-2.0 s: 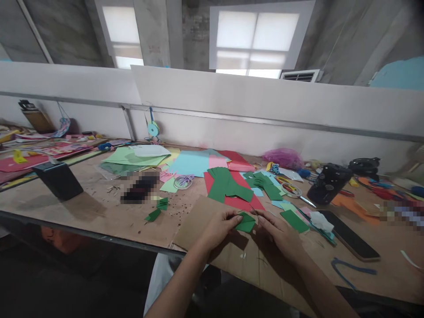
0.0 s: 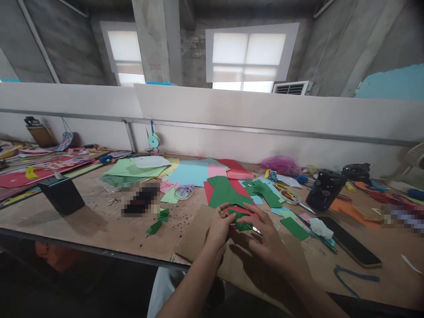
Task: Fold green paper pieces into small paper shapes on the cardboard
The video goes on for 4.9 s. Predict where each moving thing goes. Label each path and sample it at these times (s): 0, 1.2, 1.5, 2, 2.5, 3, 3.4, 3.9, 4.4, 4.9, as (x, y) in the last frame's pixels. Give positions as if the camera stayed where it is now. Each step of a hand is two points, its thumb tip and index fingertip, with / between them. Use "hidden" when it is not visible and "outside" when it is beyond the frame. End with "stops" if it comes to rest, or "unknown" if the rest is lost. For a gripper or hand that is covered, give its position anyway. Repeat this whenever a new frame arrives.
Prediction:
small green paper piece: (241, 220) (242, 216) (245, 227) (246, 222) (239, 216) (239, 218) (241, 221) stops
pink utility knife: (258, 231) (258, 231) (258, 233) (259, 234) (259, 236) (290, 234) stops
left hand: (239, 213)/(230, 205) (241, 213)/(234, 201) (245, 222)/(241, 205) (249, 218)/(244, 221) (242, 211)/(240, 213) (245, 217)/(241, 212) (247, 222)/(244, 215) (251, 226)/(247, 221) (253, 227)/(249, 223) (250, 221)/(248, 217)
right hand: (251, 236)/(239, 225) (261, 290)/(244, 268) (254, 223)/(251, 221) (249, 224)/(253, 231) (259, 236)/(255, 235) (253, 227)/(244, 221) (251, 230)/(247, 226) (252, 225)/(253, 230) (252, 225)/(254, 229) (255, 223)/(255, 226)

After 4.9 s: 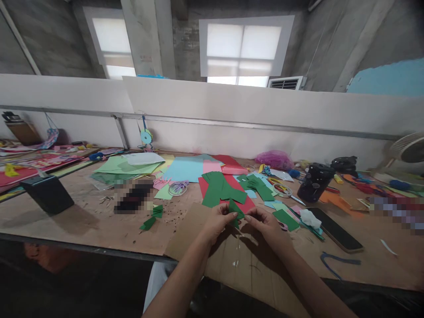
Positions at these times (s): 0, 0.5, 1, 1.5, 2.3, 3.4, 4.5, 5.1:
small green paper piece: (235, 214) (237, 214) (242, 215) (241, 215) (240, 214) (244, 214) (247, 213) (248, 213)
left hand: (242, 214)/(240, 211) (243, 215)/(241, 212) (245, 216)/(242, 214) (243, 218)/(239, 215) (244, 219)/(237, 216) (243, 226)/(241, 203) (244, 222)/(241, 224) (248, 221)/(247, 222)
right hand: (247, 216)/(248, 219) (246, 218)/(248, 224) (246, 219)/(251, 226) (248, 219)/(250, 217) (245, 221)/(245, 224) (244, 220)/(246, 219) (246, 217)/(244, 218) (249, 215)/(245, 211)

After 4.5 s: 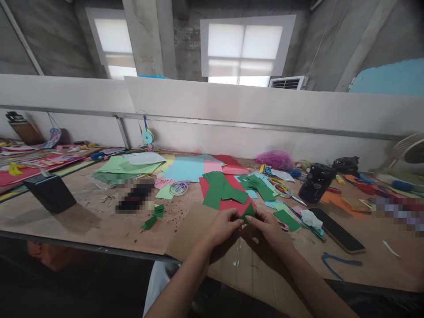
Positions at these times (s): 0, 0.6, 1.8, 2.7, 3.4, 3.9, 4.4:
small green paper piece: (248, 213) (249, 213) (247, 213) (231, 205) (242, 213) (243, 214) (243, 219)
left hand: (245, 221)/(242, 224) (249, 221)/(247, 222) (246, 214)/(243, 218) (231, 202)/(227, 206) (243, 212)/(239, 216) stops
right hand: (247, 217)/(245, 218) (250, 215)/(246, 211) (246, 219)/(248, 224) (248, 217)/(252, 229) (242, 220)/(247, 228) (242, 220)/(246, 230) (245, 216)/(250, 227)

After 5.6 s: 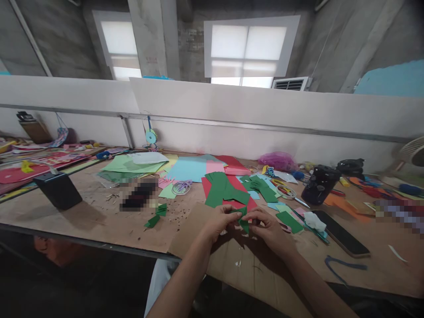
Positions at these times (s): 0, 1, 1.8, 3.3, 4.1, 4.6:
left hand: (245, 213)/(240, 217) (248, 216)/(244, 219) (249, 217)/(249, 219) (246, 207)/(245, 215) (247, 210)/(246, 218) (245, 210)/(243, 219)
right hand: (249, 224)/(244, 222) (247, 219)/(249, 222) (249, 217)/(252, 223) (251, 214)/(252, 216) (253, 213)/(253, 215) (249, 217)/(249, 219)

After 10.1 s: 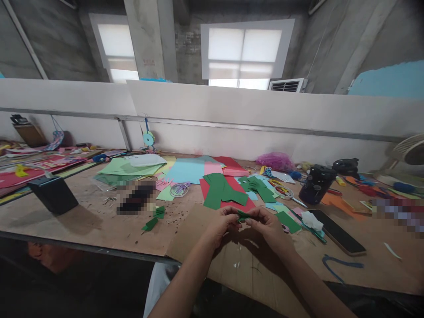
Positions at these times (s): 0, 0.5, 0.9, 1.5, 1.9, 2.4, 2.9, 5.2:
left hand: (241, 217)/(240, 215) (249, 216)/(246, 217) (246, 214)/(243, 217) (246, 216)/(242, 220) (247, 215)/(243, 221) (246, 219)/(243, 224) (242, 209)/(243, 219) (249, 222)/(245, 227)

